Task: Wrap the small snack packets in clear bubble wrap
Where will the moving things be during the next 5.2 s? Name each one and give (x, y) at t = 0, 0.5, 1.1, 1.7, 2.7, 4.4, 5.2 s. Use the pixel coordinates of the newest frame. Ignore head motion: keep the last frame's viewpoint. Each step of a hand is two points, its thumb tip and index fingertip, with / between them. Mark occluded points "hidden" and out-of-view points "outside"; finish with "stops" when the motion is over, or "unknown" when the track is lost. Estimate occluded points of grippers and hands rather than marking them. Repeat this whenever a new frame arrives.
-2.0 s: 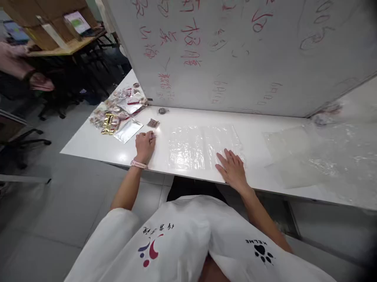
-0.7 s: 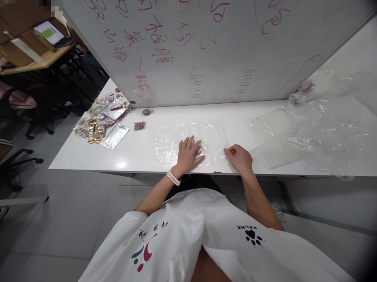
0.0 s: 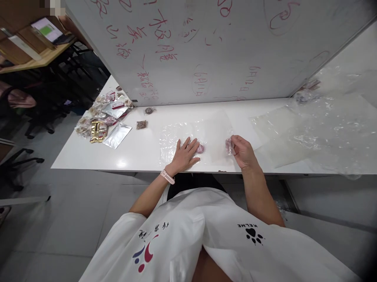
flat clear plastic sheet: (197, 141) (181, 144) (180, 146) (192, 141) (196, 145) (196, 145) (198, 142)
small pink snack packet: (200, 148) (190, 146) (188, 151) (193, 153) hidden (195, 148) (198, 143)
left hand: (200, 158)/(201, 143) (196, 154)/(196, 140) (163, 156)/(155, 149) (195, 156)/(196, 150) (189, 173)/(197, 152) unknown
right hand: (231, 136)/(231, 142) (194, 147)/(188, 147) (186, 154)/(184, 151) (190, 154)/(186, 149) (208, 170)/(196, 153) (201, 145)/(199, 140) (205, 142)/(203, 142)

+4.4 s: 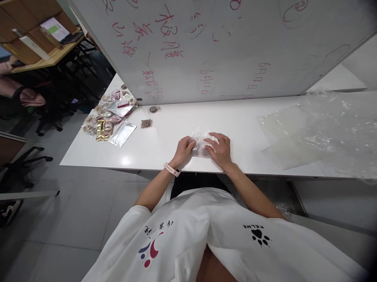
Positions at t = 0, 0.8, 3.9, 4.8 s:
crinkled clear plastic wrap: hidden hidden (234, 124) (202, 144)
right hand: (206, 145)/(204, 140) (210, 141)/(208, 142) (219, 137)/(215, 137) (265, 113)/(268, 119)

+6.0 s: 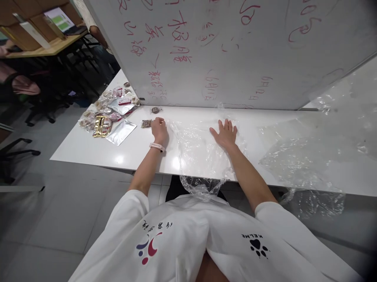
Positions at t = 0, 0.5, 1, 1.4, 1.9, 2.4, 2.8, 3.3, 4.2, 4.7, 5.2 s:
crinkled clear plastic wrap: (201, 153) (201, 153) (201, 153) (201, 153) (201, 153) (211, 147) (210, 139) (209, 140) (204, 146) (202, 141) (203, 150)
square brown snack packet: (146, 124) (146, 121) (154, 116) (163, 112) (212, 161) (210, 161) (210, 161) (209, 156) (206, 159) (203, 147) (197, 155)
round dark snack packet: (156, 110) (156, 110) (156, 108) (165, 112) (213, 157) (212, 156) (212, 156) (212, 154) (209, 155) (204, 145) (201, 153)
left hand: (162, 122)/(163, 120) (150, 124)/(152, 119) (160, 113)/(158, 108) (169, 116)/(167, 113) (205, 169)/(208, 149) (191, 173)/(194, 171) (192, 142)/(191, 136) (202, 155)/(205, 150) (202, 158)/(204, 153) (197, 139)/(200, 135) (185, 146)/(185, 146)
right hand: (211, 128)/(220, 121) (213, 125)/(221, 119) (214, 125)/(221, 119) (214, 124)/(221, 118) (217, 123)/(224, 116) (221, 175)/(217, 174) (221, 149)/(222, 150) (214, 161)/(211, 151) (243, 147)/(241, 145) (203, 149)/(201, 141) (203, 158)/(204, 151)

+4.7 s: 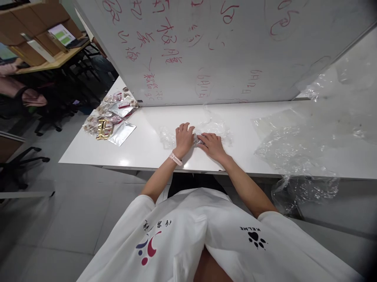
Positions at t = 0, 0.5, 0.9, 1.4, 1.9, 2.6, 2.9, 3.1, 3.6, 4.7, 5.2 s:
crinkled clear plastic wrap: (197, 136) (199, 144) (215, 144) (215, 143) (206, 141) (208, 155) (208, 155) (208, 153) (205, 148) (204, 134) (203, 135)
square brown snack packet: (196, 139) (189, 146) (203, 146) hidden hidden (198, 160) (199, 157) (199, 155) (200, 150) (202, 131) hidden
round dark snack packet: (200, 140) (197, 147) (208, 149) (208, 148) (208, 154) (208, 163) (208, 166) (211, 165) (212, 152) (208, 134) hidden
left hand: (193, 135)/(196, 131) (182, 142)/(181, 142) (196, 149)/(201, 139) (205, 154)/(208, 145) (201, 158)/(200, 144) (196, 163)/(203, 157) (190, 165)/(204, 162) (194, 165)/(206, 162) (205, 152)/(204, 149) (201, 134)/(196, 130) (210, 133)/(206, 133)
right hand: (200, 144)/(197, 137) (200, 152)/(200, 146) (202, 152)/(201, 147) (230, 162)/(231, 159) (201, 161)/(197, 148) (215, 149)/(214, 148) (211, 128)/(217, 125) (204, 122)/(205, 120) (208, 152)/(205, 147) (215, 130)/(211, 130) (209, 134)/(205, 142)

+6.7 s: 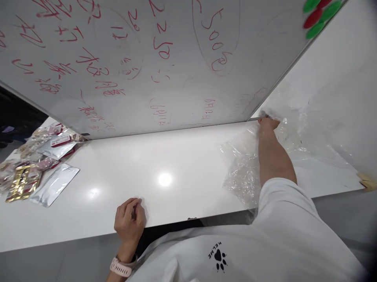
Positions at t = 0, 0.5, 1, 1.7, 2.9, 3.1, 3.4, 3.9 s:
crinkled clear plastic wrap: (243, 179) (243, 179) (243, 179) (181, 163) (176, 184) stops
silver pouch with green label: (55, 184) (55, 184) (55, 184) (55, 184) (55, 184) (55, 184) (76, 178) hidden
left hand: (137, 205)/(140, 201) (138, 204)/(141, 200) (137, 204)/(141, 200) (171, 237)/(170, 188) (118, 174)/(106, 162) (89, 170)/(65, 164) (75, 186)/(73, 175) (55, 153)/(49, 142)

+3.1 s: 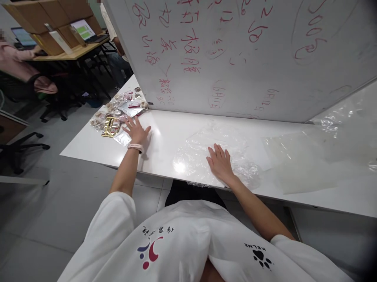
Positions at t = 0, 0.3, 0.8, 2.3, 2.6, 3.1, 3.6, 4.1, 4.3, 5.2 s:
crinkled clear plastic wrap: (217, 155) (217, 155) (217, 155) (217, 155) (217, 155) (217, 155) (233, 167) (229, 165) (228, 164) (221, 159)
silver pouch with green label: (124, 136) (139, 132) hidden (161, 139) (166, 142) (212, 163) (209, 165) (198, 162) (195, 162) (223, 173)
silver pouch with green label: (131, 109) (131, 109) (133, 110) (150, 125) (165, 136) (206, 159) (206, 161) (195, 159) (192, 158) (219, 169)
left hand: (151, 128)/(137, 119) (139, 137)/(137, 129) (131, 109)/(129, 101) (144, 123)/(144, 128) (162, 138)/(159, 137) (206, 155)/(203, 151) (206, 157)/(210, 149) (197, 155)/(200, 147) (194, 155)/(197, 147) (220, 181)/(226, 163)
right hand: (210, 156)/(210, 148) (209, 158)/(208, 148) (209, 157)/(208, 149) (209, 157)/(208, 149) (205, 159)/(207, 148) (226, 156)/(227, 145) (281, 175)/(276, 177) unknown

